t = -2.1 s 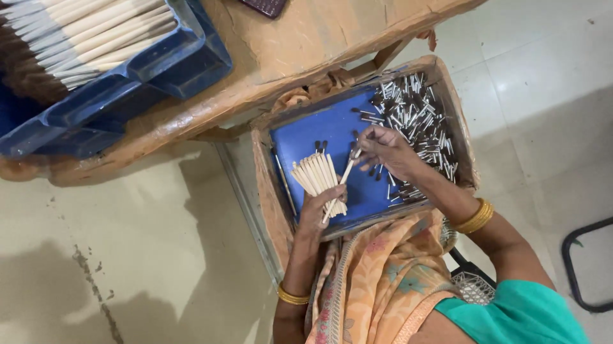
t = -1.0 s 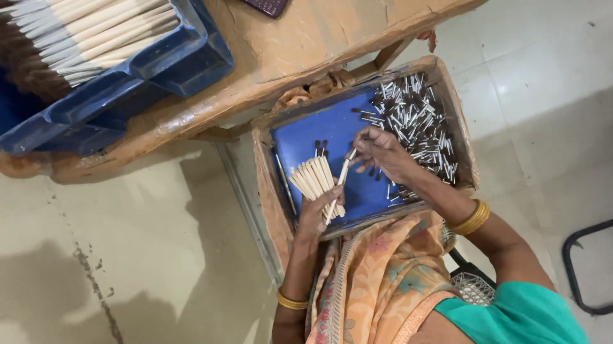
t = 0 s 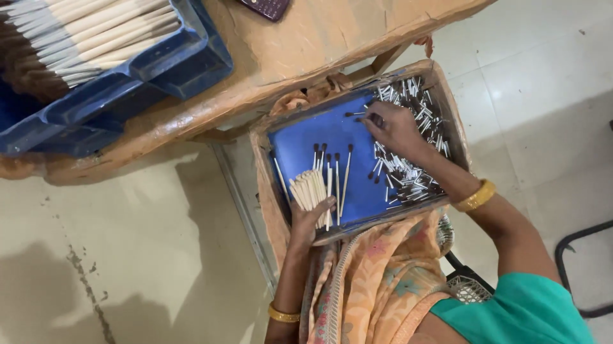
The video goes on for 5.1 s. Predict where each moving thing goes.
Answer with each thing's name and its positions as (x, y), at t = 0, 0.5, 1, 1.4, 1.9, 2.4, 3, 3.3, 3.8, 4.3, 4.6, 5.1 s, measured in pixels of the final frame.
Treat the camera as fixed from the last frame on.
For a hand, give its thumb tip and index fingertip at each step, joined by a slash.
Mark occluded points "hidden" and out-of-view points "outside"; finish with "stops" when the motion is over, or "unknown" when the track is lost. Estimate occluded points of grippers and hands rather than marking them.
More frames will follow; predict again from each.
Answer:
bundle of wooden brush handles: (310, 193) (322, 191) (309, 201) (312, 197) (319, 195) (314, 197) (318, 193) (334, 195) (322, 198) (316, 201) (307, 192) (323, 199)
small wooden paintbrush: (329, 193) (342, 194) (333, 192) hidden hidden hidden hidden hidden hidden hidden hidden hidden
small wooden paintbrush: hidden hidden hidden hidden hidden hidden (339, 194) (349, 179) (346, 186) (338, 188) (338, 188) hidden
left hand: (331, 198)/(326, 190) (342, 195)/(339, 187) (328, 208)/(322, 204) (331, 198)/(327, 190) (338, 199)/(338, 191) (331, 203)/(327, 201) (338, 195)/(336, 188) (345, 193)/(340, 183) (346, 196)/(340, 191) (327, 206)/(317, 195) (328, 197)/(323, 193) (342, 201)/(337, 192)
right hand: (365, 122)/(367, 119) (360, 156)/(360, 157) (367, 123)/(359, 111) (349, 152)/(346, 150) (353, 167)/(352, 168) (376, 130)/(369, 120) (356, 160)/(353, 160) (352, 164)/(354, 166) (354, 164)/(356, 163) (357, 124)/(361, 118) (356, 123)/(358, 120) (357, 153)/(354, 156)

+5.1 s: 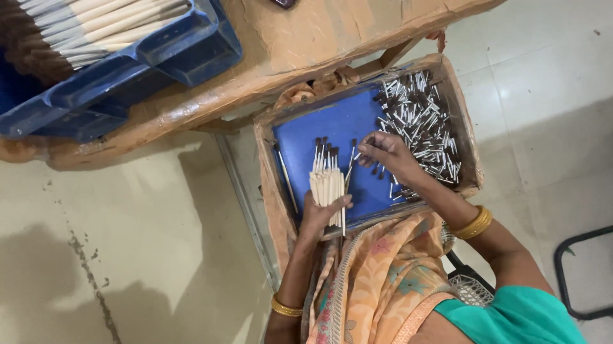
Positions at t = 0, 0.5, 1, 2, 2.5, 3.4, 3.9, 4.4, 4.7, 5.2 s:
bundle of wooden brush handles: (328, 192) (324, 189) (336, 187) (322, 186) (334, 193) (323, 188) (325, 183) (322, 194) (314, 191) (325, 186)
small wooden paintbrush: hidden hidden hidden (342, 190) (352, 175) hidden hidden hidden hidden hidden
small wooden paintbrush: hidden hidden hidden hidden hidden hidden hidden hidden (330, 190) (346, 184)
left hand: (346, 195)/(342, 186) (346, 193)/(343, 182) (344, 187)/(339, 177) (342, 189)/(342, 184) (341, 196)/(336, 182) (334, 198)/(330, 187) (343, 187)/(344, 182) (338, 199)/(330, 190) (332, 193)/(328, 188) (342, 186)/(343, 181)
right hand: (363, 147)/(361, 150) (366, 154)/(363, 157) (366, 152)/(366, 152) (367, 146)/(363, 148) (362, 152)/(366, 152) (376, 127)/(375, 116) (372, 149)/(368, 151) (367, 138)/(370, 131) (370, 123)/(368, 116) (366, 148)/(365, 151)

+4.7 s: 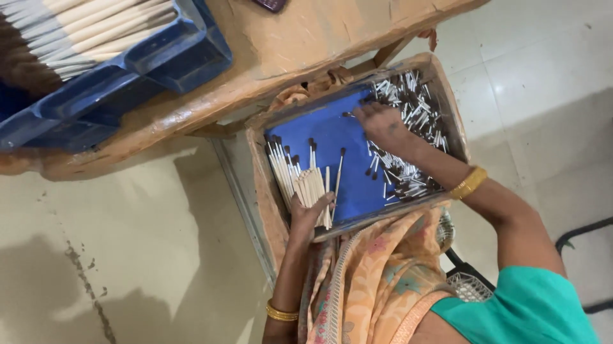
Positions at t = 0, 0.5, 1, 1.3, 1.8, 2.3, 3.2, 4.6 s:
bundle of wooden brush handles: (311, 192) (322, 187) (311, 194) (308, 188) (332, 194) (309, 191) (312, 196) (336, 198)
small wooden paintbrush: (328, 191) (343, 185) (334, 175) hidden hidden hidden hidden hidden
small wooden paintbrush: hidden hidden hidden (329, 188) (345, 178) hidden hidden hidden
small wooden paintbrush: hidden hidden hidden hidden hidden (326, 195) (340, 190) hidden
left hand: (329, 194)/(325, 189) (339, 187)/(340, 182) (328, 198)/(322, 191) (328, 188)/(327, 181) (337, 194)/(334, 188) (330, 193)/(326, 187) (329, 201)/(322, 193) (339, 202)/(331, 191)
right hand: (365, 124)/(363, 116) (362, 148)/(361, 151) (357, 131)/(356, 121) (349, 145)/(347, 144) (349, 160)/(350, 163) (352, 135)/(351, 127) (368, 111)/(362, 99) (380, 109)/(375, 95)

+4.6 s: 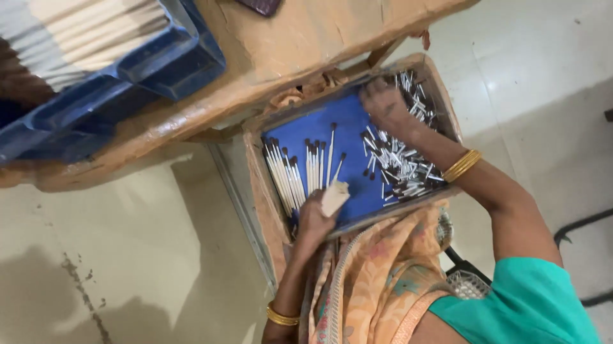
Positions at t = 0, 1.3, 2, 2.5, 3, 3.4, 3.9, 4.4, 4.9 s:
bundle of wooden brush handles: (333, 199) (304, 198) (310, 192) (332, 200) (303, 189) (314, 190) (307, 203) (309, 192) (309, 199)
small wooden paintbrush: hidden hidden (324, 195) (337, 182) (336, 194) stops
small wooden paintbrush: hidden hidden hidden hidden (322, 188) (333, 193) (338, 188) hidden hidden
left hand: (336, 203)/(328, 192) (321, 200)/(315, 194) (331, 195)/(329, 184) (328, 205)/(325, 190) (325, 189)/(320, 181) (334, 187)/(335, 182) (323, 203)/(320, 198) (328, 191)/(329, 188) (323, 198)/(317, 192)
right hand: (374, 109)/(368, 95) (349, 118)/(342, 107) (347, 160)/(347, 162) (347, 165)/(350, 169) (357, 126)/(363, 121) (349, 157)/(348, 158) (362, 132)/(362, 122) (351, 151)/(347, 155) (349, 131)/(355, 130)

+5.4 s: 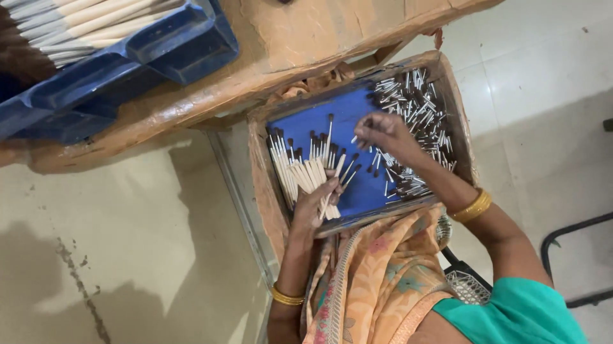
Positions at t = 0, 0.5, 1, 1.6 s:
bundle of wooden brush handles: (313, 183) (333, 190) (318, 192) (321, 185)
small wooden paintbrush: (332, 183) (349, 175) (347, 186) hidden
left hand: (333, 182)/(331, 171) (341, 189)/(339, 183) (331, 196)/(327, 186) (341, 184)/(340, 178)
right hand: (359, 131)/(359, 131) (361, 148)/(357, 148) (382, 107)/(374, 96) (361, 152)/(360, 154)

